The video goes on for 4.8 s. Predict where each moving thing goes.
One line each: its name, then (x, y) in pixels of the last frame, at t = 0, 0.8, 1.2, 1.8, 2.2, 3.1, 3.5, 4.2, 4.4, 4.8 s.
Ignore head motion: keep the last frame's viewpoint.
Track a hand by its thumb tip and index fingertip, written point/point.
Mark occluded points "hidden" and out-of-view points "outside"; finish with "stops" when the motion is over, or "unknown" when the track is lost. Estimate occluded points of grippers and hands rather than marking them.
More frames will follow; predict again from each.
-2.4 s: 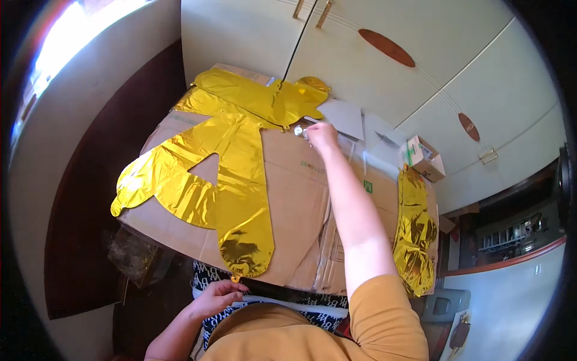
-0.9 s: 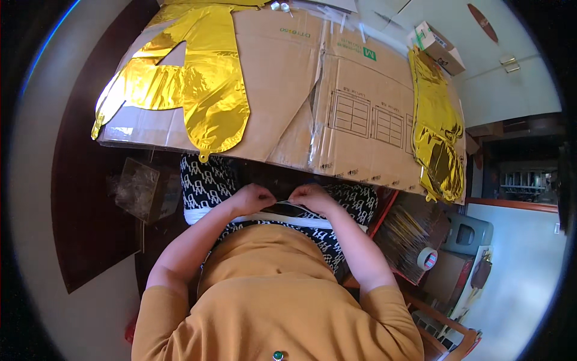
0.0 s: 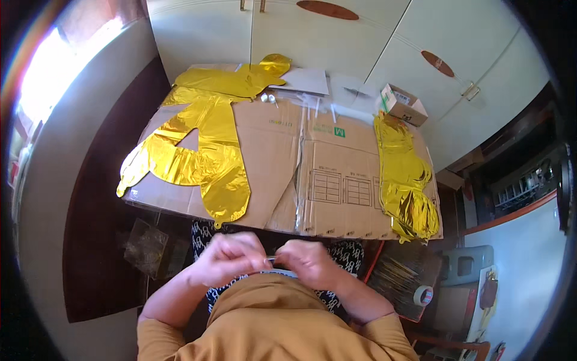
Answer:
white ribbon coil: (270, 259) (265, 235) (282, 250) (255, 231) (243, 230) (297, 255) (272, 233) (269, 220) (267, 223) (294, 241)
left hand: (257, 260)/(260, 262) (252, 223)/(260, 221) (275, 273)/(284, 273) (220, 189)/(225, 182) (237, 232)/(240, 230) (280, 268)/(290, 268) (268, 243)/(275, 238) (278, 242)/(281, 242) (268, 231)/(272, 230) (285, 239)/(286, 239)
right hand: (280, 262)/(279, 261) (272, 254)/(273, 257) (288, 207)/(291, 213) (295, 289)/(297, 291) (291, 236)/(293, 237) (300, 224)/(301, 225) (280, 248)/(281, 249) (288, 245)/(290, 247) (286, 255)/(289, 257) (298, 246)/(299, 247)

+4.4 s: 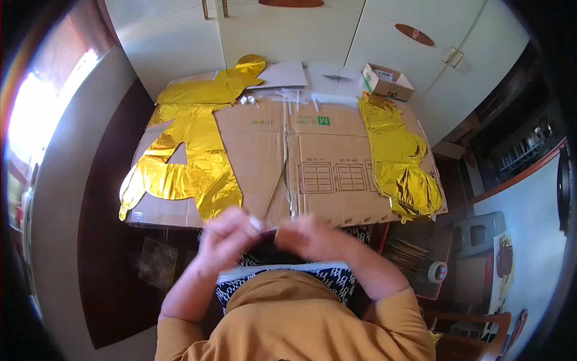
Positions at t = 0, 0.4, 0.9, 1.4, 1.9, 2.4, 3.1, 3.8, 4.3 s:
white ribbon coil: (257, 223) (284, 237) (284, 229) (268, 205) (273, 203) (269, 198) (266, 202) (273, 204) (281, 224)
left hand: (259, 231)/(264, 230) (276, 237)/(277, 236) (276, 233)/(280, 232) (269, 223)/(275, 221) (271, 222)/(278, 218) (279, 223)/(286, 219) (277, 221)/(284, 220) (273, 212)/(282, 211) (276, 229)/(286, 228)
right hand: (279, 252)/(283, 253) (288, 241)/(290, 242) (288, 234)/(292, 239) (283, 245)/(287, 247) (282, 243)/(289, 246) (289, 237)/(294, 240) (285, 229)/(289, 231) (279, 223)/(286, 226) (293, 227)/(298, 232)

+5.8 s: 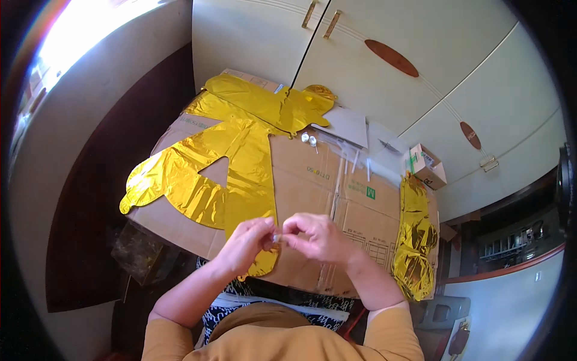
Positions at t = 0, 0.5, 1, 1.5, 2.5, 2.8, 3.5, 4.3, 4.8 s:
white ribbon coil: (276, 237) (286, 176) (299, 141) (304, 142) stops
white ribbon coil: hidden hidden hidden hidden (271, 303) (277, 295) (295, 321) (308, 299) (312, 317)
left hand: (269, 218)/(276, 233) (231, 189)/(241, 189) (236, 247)/(242, 239) (250, 302)/(251, 300) (263, 302)/(262, 299) (270, 297)/(269, 295) (283, 326)/(282, 325) (310, 315)/(311, 315) (302, 317)/(304, 318)
right hand: (285, 238)/(286, 232) (291, 170)/(291, 173) (305, 139)/(304, 142) (303, 315)/(305, 313) (280, 304)/(281, 302) (284, 297)/(286, 297) (301, 313)/(301, 312) (321, 311)/(323, 310) (324, 309)/(324, 310)

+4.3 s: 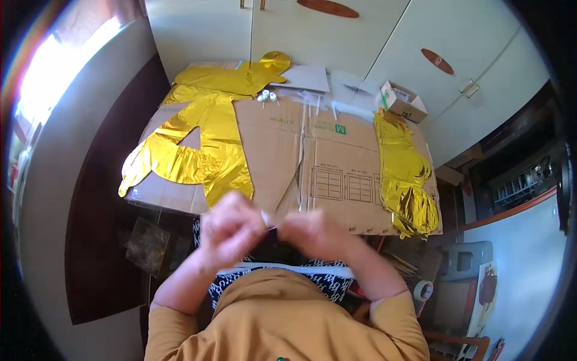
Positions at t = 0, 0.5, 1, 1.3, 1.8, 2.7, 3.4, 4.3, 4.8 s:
white ribbon coil: (267, 219) (274, 238) (280, 239) (251, 192) (309, 248) (279, 212) (297, 227) (315, 255) (287, 214)
left hand: (272, 237)/(273, 236) (261, 236)/(264, 238) (259, 252)/(265, 255) (245, 186)/(250, 187) (295, 250)/(302, 248) (283, 230)/(288, 227) (282, 224)/(283, 226) (301, 250)/(307, 249) (285, 227)/(289, 222)
right hand: (285, 232)/(289, 233) (286, 228)/(288, 230) (310, 189)/(309, 201) (281, 240)/(282, 243) (307, 211)/(311, 214) (294, 233)/(300, 231) (300, 228)/(302, 231) (305, 223)/(308, 228) (303, 228)/(305, 233)

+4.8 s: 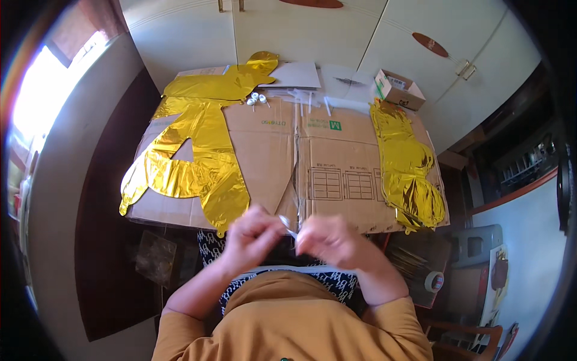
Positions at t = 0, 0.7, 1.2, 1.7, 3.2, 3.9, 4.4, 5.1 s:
white ribbon coil: (284, 222) (284, 215) (295, 222) (291, 203) (279, 196) (275, 196) (266, 120) (254, 103)
left hand: (283, 235)/(287, 229) (284, 222)/(291, 221) (287, 223)/(294, 224) (285, 211)/(291, 210) (279, 213)/(285, 210) (279, 211)/(284, 211) (239, 179)/(230, 161) (227, 202)/(224, 191)
right hand: (300, 236)/(304, 241) (292, 230)/(294, 231) (297, 214)/(299, 217) (291, 220)/(299, 220) (290, 216)/(290, 210) (291, 212)/(292, 204) (271, 121)/(273, 121) (290, 152)/(290, 147)

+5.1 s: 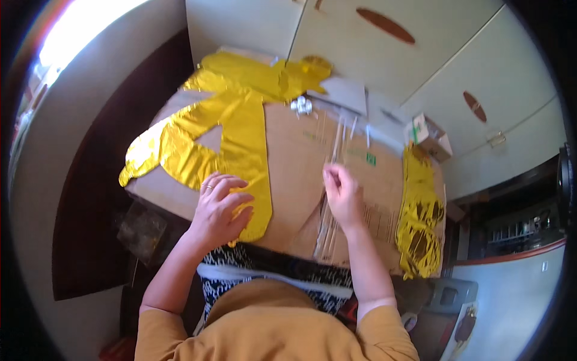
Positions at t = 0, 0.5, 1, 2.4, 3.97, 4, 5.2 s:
white ribbon coil: hidden hidden (275, 275) (297, 291) (333, 280) (328, 260) (319, 266)
left hand: (248, 212)/(250, 201) (264, 280)/(262, 273) (269, 273)/(268, 270) (283, 295)/(285, 297) (319, 286)/(324, 282) (319, 282)/(324, 278) (311, 266)/(314, 264)
right hand: (325, 175)/(326, 170) (286, 283)/(288, 279) (282, 277)/(281, 276) (304, 282)/(298, 281) (319, 300)/(318, 302) (320, 302)/(319, 304) (323, 284)/(321, 284)

